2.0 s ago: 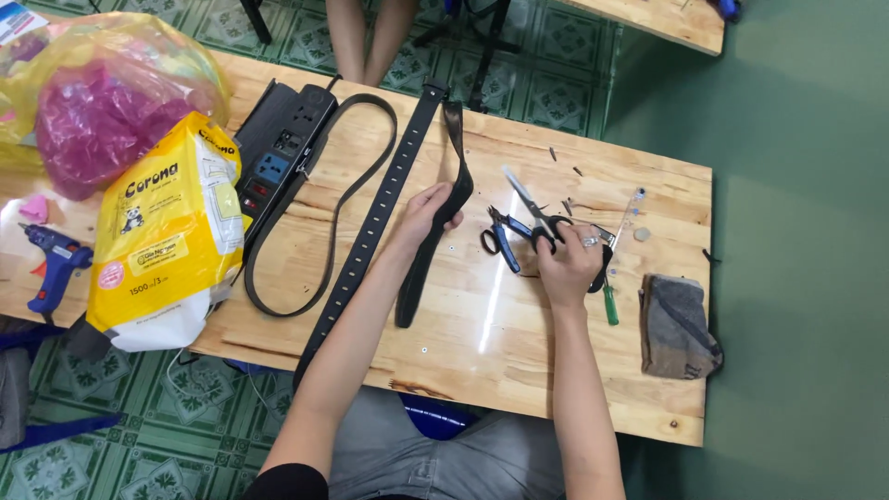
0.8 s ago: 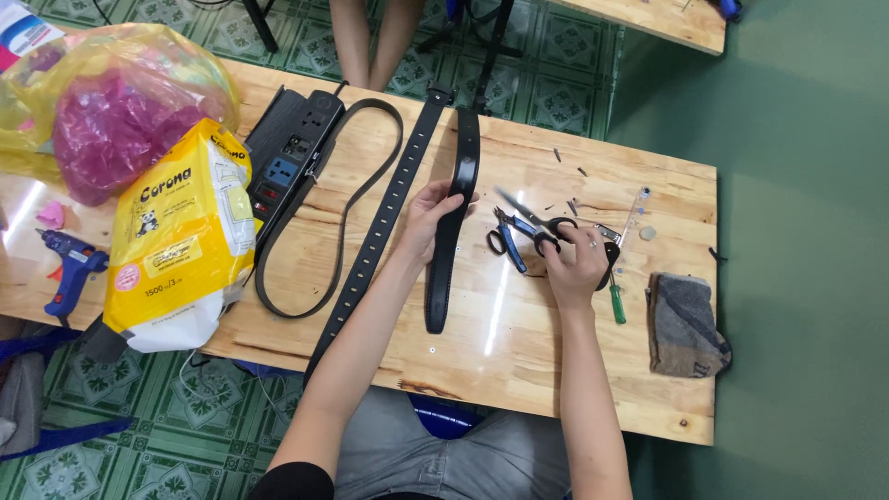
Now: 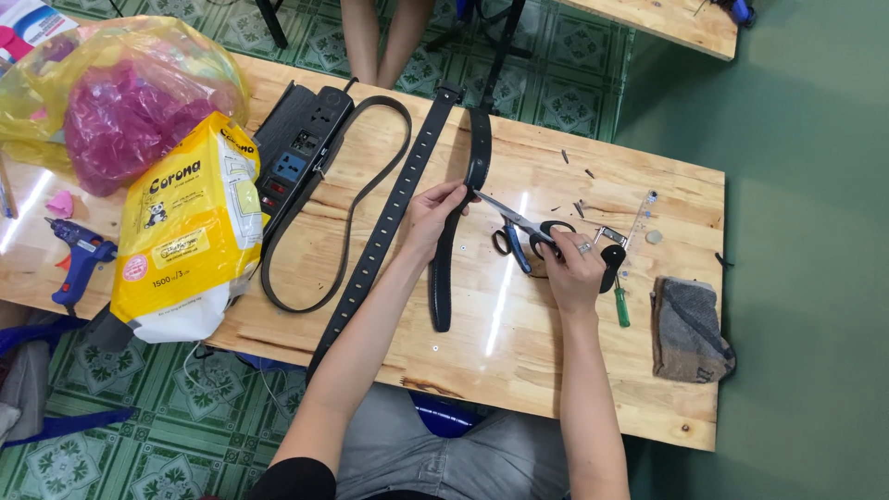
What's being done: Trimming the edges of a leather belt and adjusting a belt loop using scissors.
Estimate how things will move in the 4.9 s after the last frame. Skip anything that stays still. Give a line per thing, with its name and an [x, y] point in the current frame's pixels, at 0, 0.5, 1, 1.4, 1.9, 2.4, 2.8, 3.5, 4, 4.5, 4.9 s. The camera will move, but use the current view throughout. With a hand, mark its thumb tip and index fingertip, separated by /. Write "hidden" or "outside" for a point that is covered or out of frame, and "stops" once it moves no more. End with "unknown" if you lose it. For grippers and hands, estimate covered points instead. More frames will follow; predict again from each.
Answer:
left hand: [465, 187]/[467, 179] [470, 187]/[469, 177] [470, 190]/[470, 188] [469, 192]/[466, 188] [469, 192]/[467, 188] [468, 195]/[471, 193] [471, 196]/[474, 190] [470, 210]/[472, 206] [461, 201]/[464, 202] [457, 201]/[462, 205] [457, 195]/[463, 204]
right hand: [542, 237]/[552, 232] [542, 239]/[551, 232] [541, 243]/[548, 236] [536, 243]/[540, 238] [532, 246]/[537, 240] [528, 254]/[534, 247] [529, 251]/[536, 245] [543, 249]/[550, 243] [530, 246]/[539, 242] stops

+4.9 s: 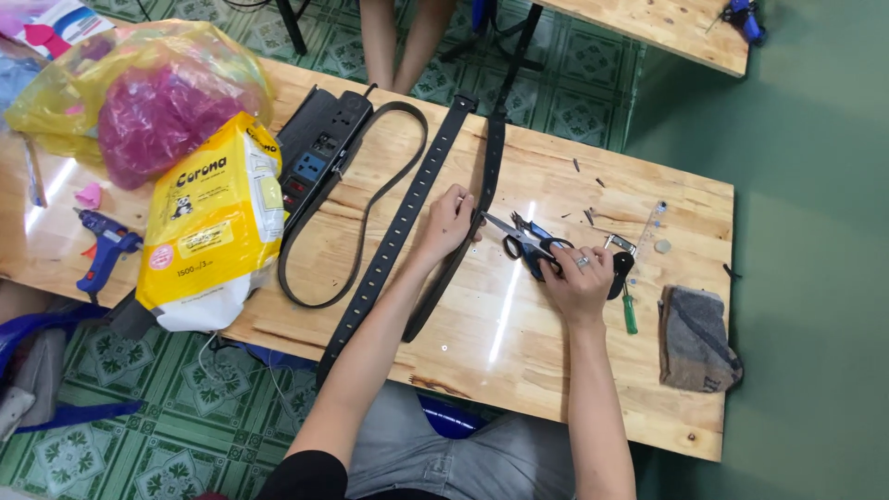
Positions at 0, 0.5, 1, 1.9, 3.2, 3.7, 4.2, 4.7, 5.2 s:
plain black leather belt: [488, 193] [495, 190] [494, 193] [492, 190] [474, 185] [468, 183] [470, 180] [466, 178] [473, 184]
large black-handled scissors: [532, 243] [538, 241] [539, 243] [538, 242] [576, 235] [548, 237] stops
left hand: [472, 198]/[477, 207] [481, 201]/[487, 199] [482, 206]/[485, 207] [487, 205]/[487, 203] [469, 193]/[472, 196] [471, 194]/[471, 198] [472, 194]/[467, 203] [462, 189]/[456, 177] [478, 203]/[466, 186]
right hand: [541, 252]/[552, 251] [549, 253]/[558, 248] [548, 254]/[559, 249] [546, 250]/[556, 245] [593, 252]/[600, 247] [566, 251]/[573, 246] stops

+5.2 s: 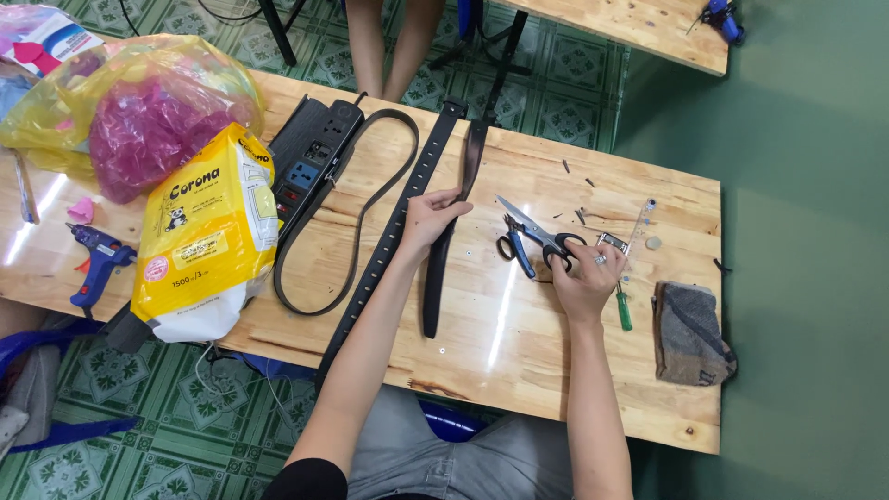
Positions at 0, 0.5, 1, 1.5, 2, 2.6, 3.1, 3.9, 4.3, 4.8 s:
plain black leather belt: [465, 187] [469, 189] [488, 196] stops
large black-handled scissors: [542, 236] [542, 239] [529, 241] [528, 243] [529, 241] [527, 241] stops
left hand: [471, 207]/[458, 191] [459, 191]/[464, 193] [469, 206]/[477, 211] [471, 212]/[478, 205] stops
right hand: [559, 249]/[566, 245] [561, 251]/[566, 245] [540, 260]/[557, 248] [543, 256]/[552, 250] [537, 262]/[548, 254] stops

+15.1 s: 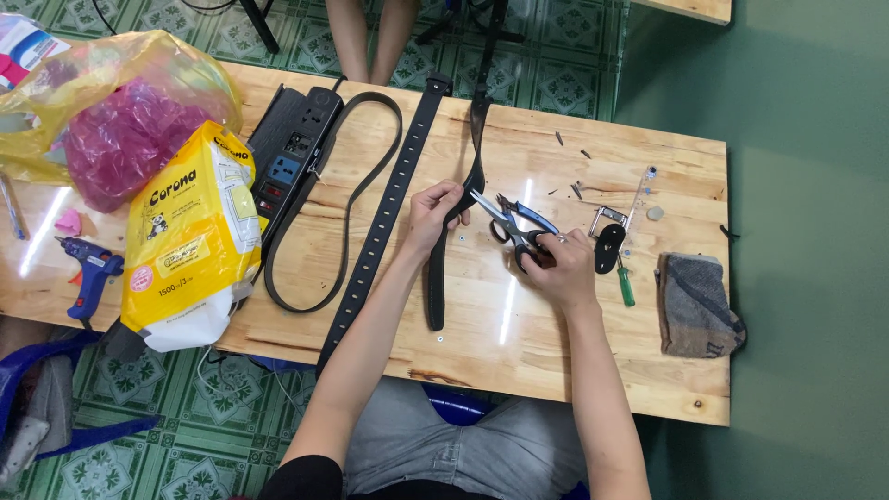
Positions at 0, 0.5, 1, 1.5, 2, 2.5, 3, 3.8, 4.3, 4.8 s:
large black-handled scissors: [514, 229] [512, 229] [515, 221] [507, 225] [511, 218] [549, 208] [556, 204] [559, 205] [566, 204] [569, 201]
left hand: [462, 185]/[469, 194] [457, 184]/[466, 190] [454, 182]/[462, 186] [459, 182]/[466, 188] [461, 184]/[469, 190] [480, 197]/[472, 197] [475, 189]/[477, 196] [478, 195]/[469, 202] [464, 195]/[462, 196] [460, 195]/[457, 202]
right hand: [523, 254]/[538, 249] [522, 250]/[536, 244] [524, 250]/[540, 237] [514, 254]/[529, 244] [522, 248]/[534, 240] [552, 233]/[565, 228] [557, 233]/[572, 226] [559, 234]/[574, 224] [557, 232]/[576, 232] [562, 231]/[580, 225]

